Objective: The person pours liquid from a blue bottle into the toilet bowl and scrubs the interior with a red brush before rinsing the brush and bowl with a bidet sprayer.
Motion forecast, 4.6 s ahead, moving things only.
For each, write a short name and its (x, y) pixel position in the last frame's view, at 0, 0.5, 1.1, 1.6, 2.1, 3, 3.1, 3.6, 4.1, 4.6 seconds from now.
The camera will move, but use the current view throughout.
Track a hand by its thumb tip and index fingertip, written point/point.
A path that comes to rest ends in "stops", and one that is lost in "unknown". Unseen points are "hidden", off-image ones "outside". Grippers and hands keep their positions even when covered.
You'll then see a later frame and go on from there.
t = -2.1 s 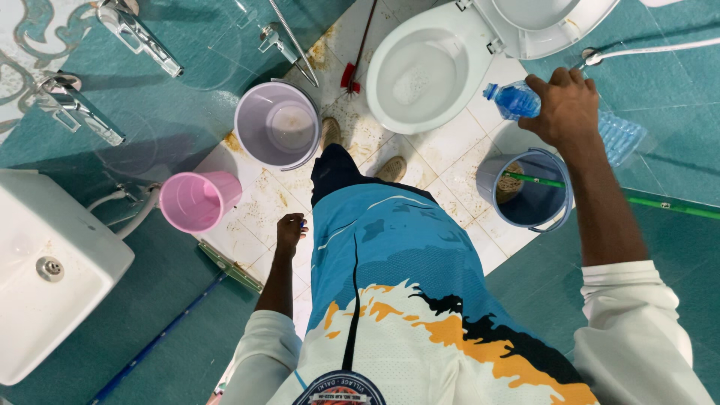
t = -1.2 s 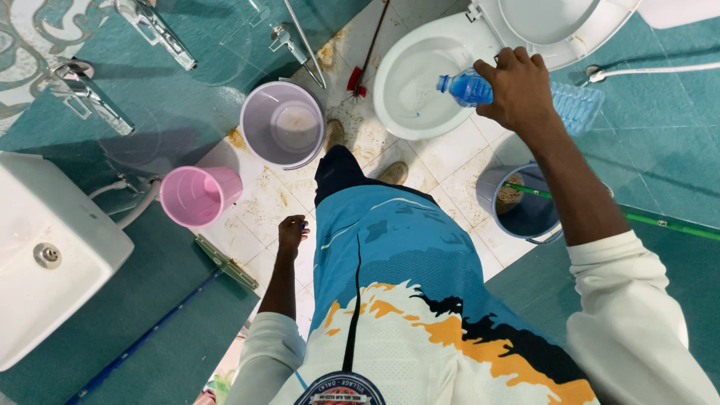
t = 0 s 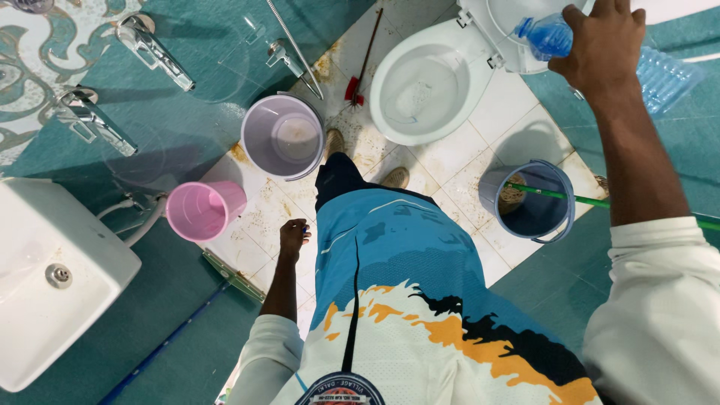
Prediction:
clear blue plastic bottle: (610, 62) (580, 100) (544, 32) (621, 41) (587, 113) (610, 59) (613, 69) (535, 92) (464, 130) (446, 135)
blue bottle cap: (305, 231) (303, 231) hidden hidden (303, 230) hidden hidden hidden (325, 120) (469, 99)
left hand: (303, 219)/(308, 218) (302, 219)/(307, 218) (302, 223)/(307, 222) (302, 221)/(307, 220) (301, 219)/(306, 218) (299, 229)/(305, 228) (299, 227)/(305, 227) (296, 197)/(300, 195) (333, 122)/(336, 110) (476, 114)/(490, 87)
right hand: (558, 66)/(573, 23) (525, 108)/(532, 64) (499, 40)/outside (572, 36)/outside (534, 113)/(552, 68) (564, 56)/(574, 13) (563, 68)/(578, 28) (521, 94)/(556, 51) (461, 138)/(500, 106) (438, 155)/(470, 117)

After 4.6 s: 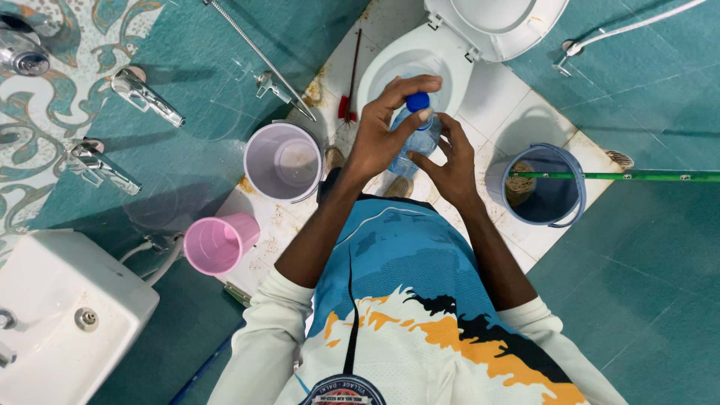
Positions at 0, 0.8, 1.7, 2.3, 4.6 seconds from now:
clear blue plastic bottle: (414, 137) (437, 131) (442, 124) (431, 164) hidden
blue bottle cap: (417, 102) (428, 105) (436, 94) (457, 132) hidden
left hand: (427, 115)/(435, 88) (431, 117)/(439, 95) (451, 108)/(438, 81) (460, 148)/(462, 118) (363, 211)/(366, 210)
right hand: (410, 158)/(434, 116) (425, 145)/(453, 107) (433, 137)/(463, 92) (451, 165)/(457, 120) outside

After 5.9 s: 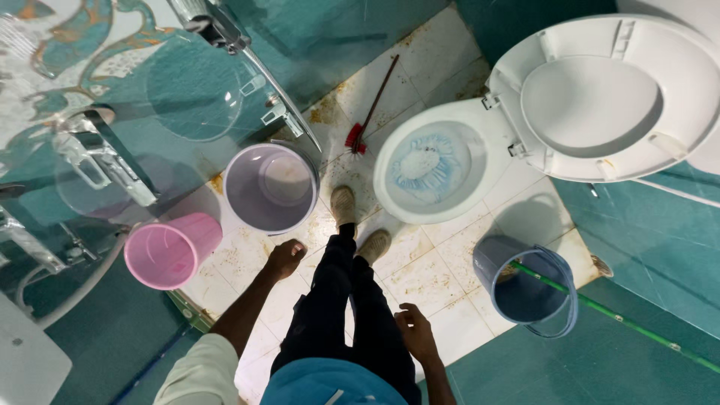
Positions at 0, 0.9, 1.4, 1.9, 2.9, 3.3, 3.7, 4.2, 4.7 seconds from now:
red toilet brush: (374, 106) (364, 104) (361, 107) (382, 92) (497, 179) (471, 187) (457, 223) (450, 218) (441, 205)
left hand: (306, 249)/(303, 248) (362, 130)/(358, 121) (353, 125)/(353, 126) (358, 129)/(356, 127) (420, 152)/(431, 148) (393, 197)/(398, 175) (262, 273)/(257, 270) (256, 317)/(259, 311) (271, 349)/(271, 343)
right hand: (397, 316)/(401, 308) (348, 227)/(350, 223) (352, 223)/(355, 213) (379, 258)/(381, 250) (594, 233)/(601, 205) (503, 255)/(516, 252) (462, 265)/(477, 264) (452, 244)/(465, 236) (451, 231)/(455, 224)

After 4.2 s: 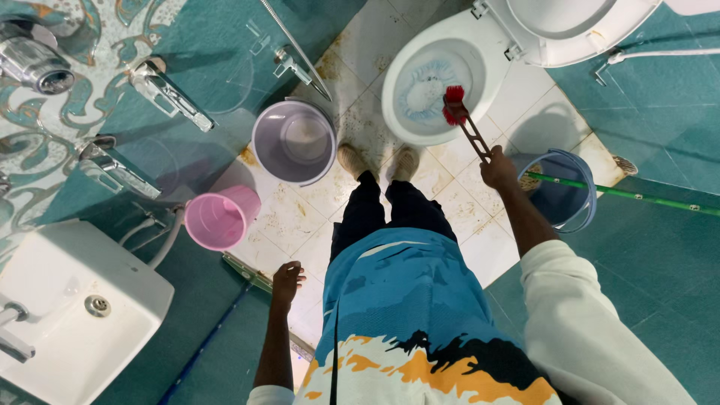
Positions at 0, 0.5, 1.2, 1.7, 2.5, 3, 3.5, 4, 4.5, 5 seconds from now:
red toilet brush: (471, 130) (461, 124) (425, 117) (426, 122) (422, 110) (423, 104) (419, 116) (429, 109) (412, 131) (439, 127)
left hand: (299, 262)/(301, 259) (319, 293)/(318, 289) (357, 309)/(356, 306) (360, 307)/(360, 303) (346, 303)/(347, 298) (342, 295)/(342, 291) (418, 143)/(415, 158) (428, 140)/(422, 142) (413, 165)/(416, 173) (452, 145)/(454, 147)
right hand: (480, 162)/(492, 151) (477, 153)/(480, 145) (433, 139)/(434, 145) (436, 135)/(436, 138) (424, 132)/(420, 136) (424, 123)/(422, 125) (420, 148)/(413, 148) (423, 149)/(418, 143) (412, 171)/(417, 160) (457, 148)/(459, 146)

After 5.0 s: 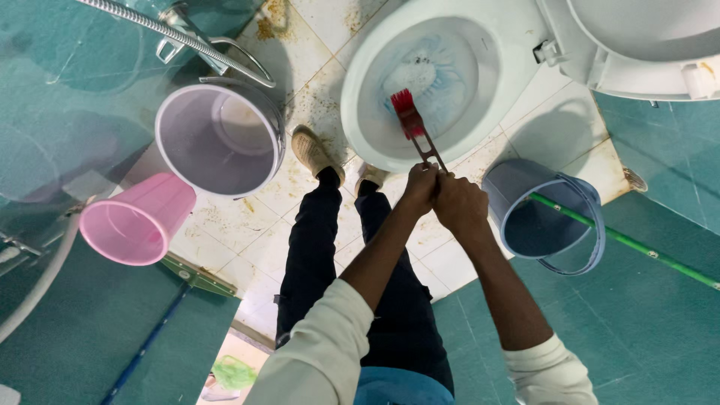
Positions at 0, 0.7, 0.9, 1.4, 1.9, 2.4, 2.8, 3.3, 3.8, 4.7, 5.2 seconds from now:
red toilet brush: (423, 142) (415, 154) (421, 152) (456, 92) (445, 107) (445, 106) (418, 113) (423, 112) (380, 147) (409, 119) (398, 143)
left hand: (437, 164)/(440, 168) (435, 184)/(435, 188) (446, 176)/(443, 183) (500, 103)/(503, 108) (472, 134)/(470, 138) (463, 136)/(460, 142) (435, 144)/(444, 141) (433, 132)/(436, 152) (392, 194)/(394, 206) (414, 160)/(415, 172) (427, 177)/(427, 191)
right hand: (441, 187)/(444, 183) (444, 201)/(443, 203) (454, 199)/(448, 202) (491, 128)/(494, 125) (458, 162)/(461, 158) (445, 163)/(447, 163) (424, 185)/(428, 165) (414, 166)/(413, 163) (376, 230)/(387, 203) (396, 199)/(399, 178) (425, 206)/(424, 192)

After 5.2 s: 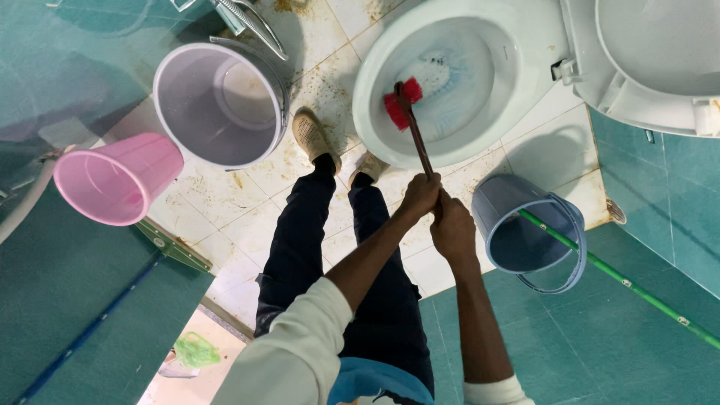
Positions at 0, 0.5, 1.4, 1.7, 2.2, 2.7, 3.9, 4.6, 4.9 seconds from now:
red toilet brush: (416, 137) (441, 150) (452, 145) (471, 139) (467, 109) (460, 102) (441, 118) (455, 104) (424, 139)
left hand: (437, 177)/(434, 191) (455, 176)/(463, 188) (463, 184)/(467, 191) (479, 172)/(482, 194) (493, 147)/(490, 151) (473, 129)/(477, 128) (445, 143)/(456, 152) (452, 138)/(459, 156) (431, 172)/(435, 178)
right hand: (436, 205)/(437, 192) (460, 199)/(464, 200) (463, 205)/(468, 195) (475, 203)/(472, 205) (476, 173)/(477, 167) (462, 151)/(467, 146) (446, 168)/(458, 152) (447, 183)/(457, 165) (425, 207)/(426, 187)

